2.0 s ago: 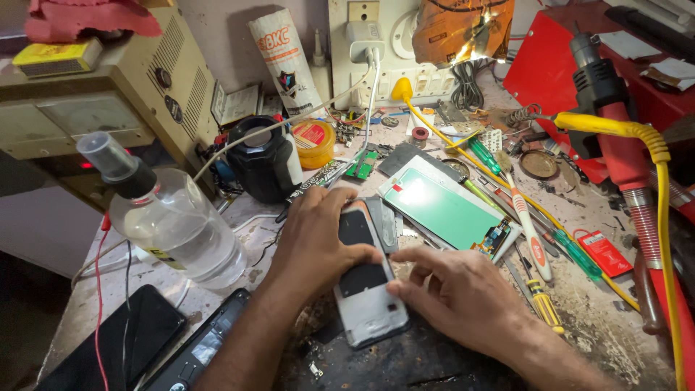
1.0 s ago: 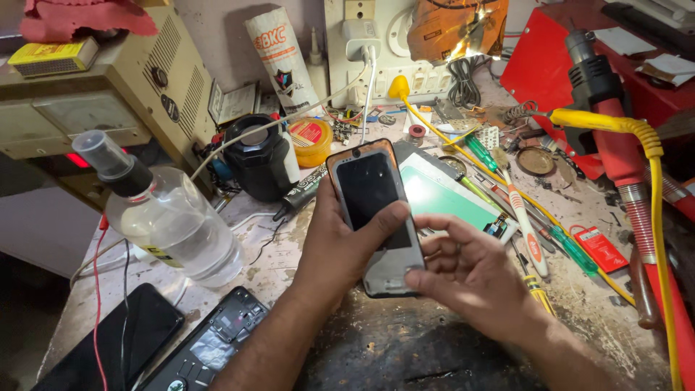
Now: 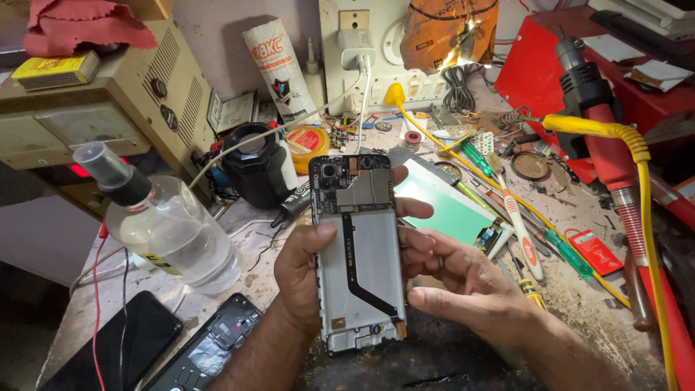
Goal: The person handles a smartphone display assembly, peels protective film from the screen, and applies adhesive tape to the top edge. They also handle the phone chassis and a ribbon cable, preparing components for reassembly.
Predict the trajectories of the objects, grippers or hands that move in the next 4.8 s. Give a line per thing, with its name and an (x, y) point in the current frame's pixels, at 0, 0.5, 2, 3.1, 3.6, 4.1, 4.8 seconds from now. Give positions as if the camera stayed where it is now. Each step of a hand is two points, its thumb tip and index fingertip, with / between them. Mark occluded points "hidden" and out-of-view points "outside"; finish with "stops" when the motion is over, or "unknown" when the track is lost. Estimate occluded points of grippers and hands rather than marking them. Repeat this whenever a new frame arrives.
phone chassis: (357, 253) (361, 250) (365, 236) (388, 234) (410, 217) (394, 313) (394, 326)
black ribbon cable: hidden (449, 340) (410, 327) (422, 318) (449, 303) hidden hidden
left hand: (325, 221)/(403, 169) (337, 234)/(397, 168) (350, 226)/(371, 177) (383, 213)/(379, 193) (370, 206)/(375, 189) (381, 233)/(389, 207) (398, 231)/(402, 214)
right hand: (415, 294)/(390, 242) (423, 277)/(401, 243) (419, 256)/(410, 251) (433, 242)/(421, 239) (452, 224)/(436, 220) (441, 281)/(418, 275) (439, 308)/(413, 301)

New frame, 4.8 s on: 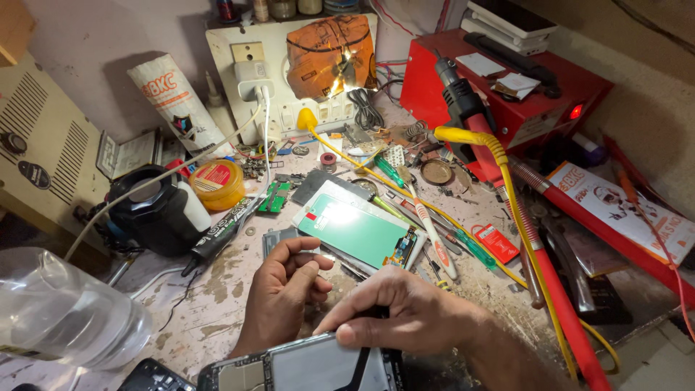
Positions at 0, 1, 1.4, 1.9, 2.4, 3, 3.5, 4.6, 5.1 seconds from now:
phone chassis: (304, 369) (283, 381) (278, 377) (268, 372) (293, 296) (314, 232) (277, 218) (276, 205) (276, 209)
black ribbon cable: hidden hidden hidden hidden hidden (353, 313) (321, 271) (332, 268) (337, 279)
left hand: (314, 263)/(318, 244) (315, 264)/(321, 246) (315, 264)/(320, 246) (315, 265)/(319, 246) (313, 266)/(318, 252) (296, 256)/(277, 218) (295, 248)/(271, 212) stops
right hand: (345, 339)/(324, 336) (325, 366)/(305, 364) (327, 356)/(309, 355) (311, 354)/(294, 351) (219, 377)/(206, 373) (347, 238)/(338, 230) (352, 246)/(334, 227) (356, 239)/(348, 227) (357, 236)/(348, 222)

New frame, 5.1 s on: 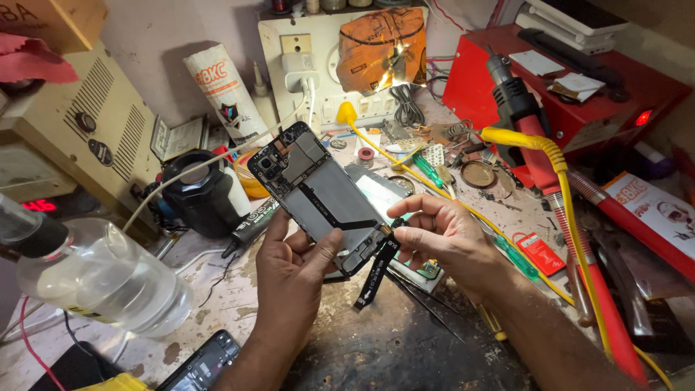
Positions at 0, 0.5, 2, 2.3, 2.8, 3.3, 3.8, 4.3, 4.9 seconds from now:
phone chassis: (320, 199) (313, 200) (299, 254) (308, 277) (309, 345) (335, 387) outside outside outside
black ribbon cable: (376, 274) (362, 277) (351, 316) (334, 358) outside outside outside stops
yellow tape dispenser: (114, 383) (114, 383) outside outside outside outside outside outside outside
left hand: (337, 234)/(313, 198) (337, 236)/(315, 197) (337, 245)/(318, 209) (342, 254)/(327, 218) (308, 237)/(286, 216) (318, 280)/(301, 234) outside outside outside
right hand: (399, 233)/(390, 218) (390, 243)/(379, 220) (399, 269)/(382, 245) (402, 264)/(382, 248) (373, 302)/(362, 307) (376, 308)/(374, 292) (358, 338)/(361, 316) (359, 338)/(362, 316) outside

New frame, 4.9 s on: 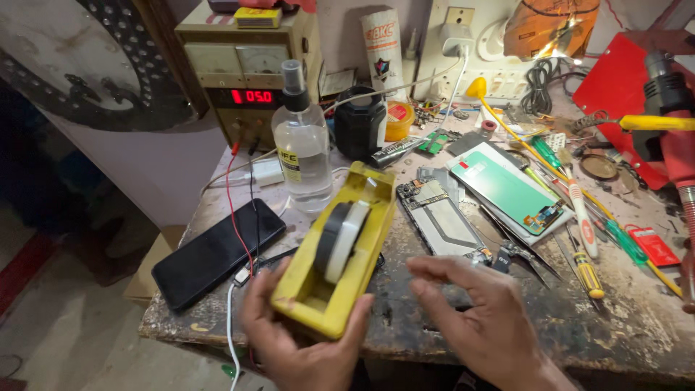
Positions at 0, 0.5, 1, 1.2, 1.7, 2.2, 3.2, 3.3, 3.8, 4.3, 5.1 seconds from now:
yellow tape dispenser: (339, 250) (332, 270) (306, 242) (308, 245) (305, 244) (305, 245) (305, 243) (306, 243) (307, 245) (312, 234) (312, 234)
strip of clear tape: hidden hidden hidden hidden hidden (380, 241) (388, 249) (389, 249) (392, 251) (581, 135) (570, 143)
left hand: (365, 302)/(262, 274) (290, 315)/(234, 219) (250, 256)/(252, 167) (264, 241)/(210, 152) (397, 289)/(360, 265) (394, 285)/(364, 247) (393, 290)/(390, 248) (396, 290)/(391, 247) (394, 292)/(390, 252) (453, 334)/(430, 300) (504, 328)/(491, 281)
right hand: (417, 286)/(413, 264) (422, 266)/(406, 201) (382, 269)/(367, 228) (373, 257)/(371, 246) (365, 240)/(375, 250) (402, 236)/(408, 255) (406, 248)/(410, 263) (408, 250)/(406, 262) (402, 265)/(406, 270) (548, 200)/(581, 136) (540, 227)/(576, 140)

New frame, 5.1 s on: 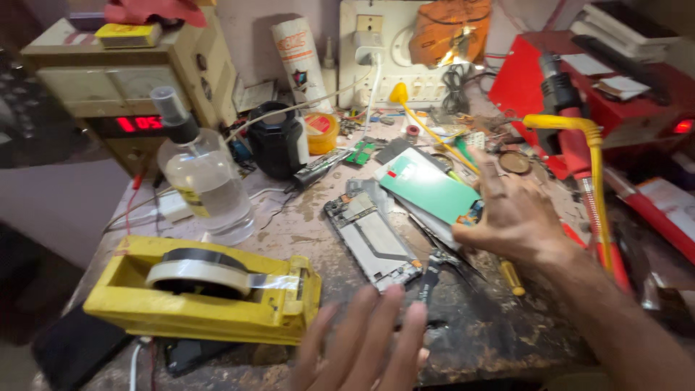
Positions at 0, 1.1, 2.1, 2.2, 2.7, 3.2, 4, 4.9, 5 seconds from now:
display panel with green film: (432, 189) (425, 193) (433, 186) (434, 182) (458, 211) (413, 207) (371, 234) (365, 240) (369, 242)
yellow tape dispenser: (203, 291) (201, 324) (76, 301) (69, 304) (80, 288) stops
strip of clear tape: (475, 150) (473, 149) (490, 133) (488, 128) (486, 136) (507, 87) (394, 131) (403, 162) (406, 171)
left hand: (424, 355)/(402, 312) (263, 369)/(235, 329) (260, 348)/(219, 311) (279, 320)/(236, 280) (464, 228)/(441, 126) (440, 194)/(430, 152) (368, 178)/(376, 164) (381, 179)/(388, 191) (388, 183)/(390, 193)
right hand: (459, 234)/(480, 146) (447, 230)/(479, 144) (456, 223)/(494, 128) (457, 219)/(495, 123) (482, 241)/(495, 137) (462, 167)/(511, 78) (373, 213)/(397, 130) (442, 160)/(413, 157) (438, 173)/(418, 168)

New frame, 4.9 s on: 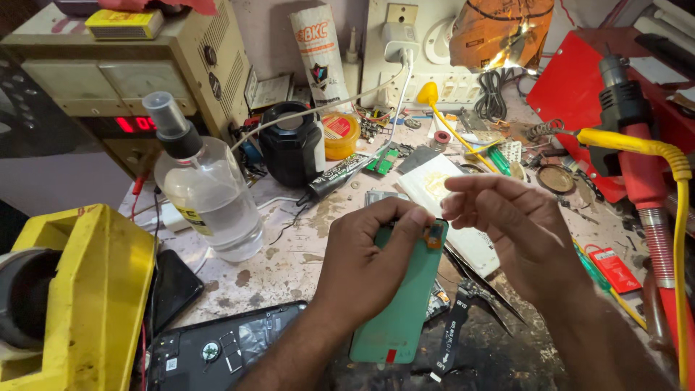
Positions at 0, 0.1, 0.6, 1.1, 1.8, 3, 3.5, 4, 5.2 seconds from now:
display panel with green film: (399, 291) (403, 294) (416, 290) (429, 274) (423, 273) (412, 222) (411, 224) stops
strip of clear tape: (443, 191) (444, 199) (448, 208) (442, 202) (433, 203) (424, 164) (423, 165) (429, 167) (434, 170)
left hand: (420, 214)/(424, 225) (427, 219)/(427, 228) (439, 238)/(436, 216) (436, 237)/(431, 206) (414, 205)/(413, 206) (394, 169)/(402, 156) (392, 161)/(399, 144) (404, 170)/(407, 159) (406, 172)/(408, 170)
right hand: (493, 195)/(454, 184) (484, 207)/(458, 196) (475, 200)/(467, 200) (469, 201)/(458, 201) (460, 203)/(454, 196) (459, 167)/(451, 163) (458, 168)/(452, 163) (456, 167)/(450, 164) (467, 177)/(458, 160)

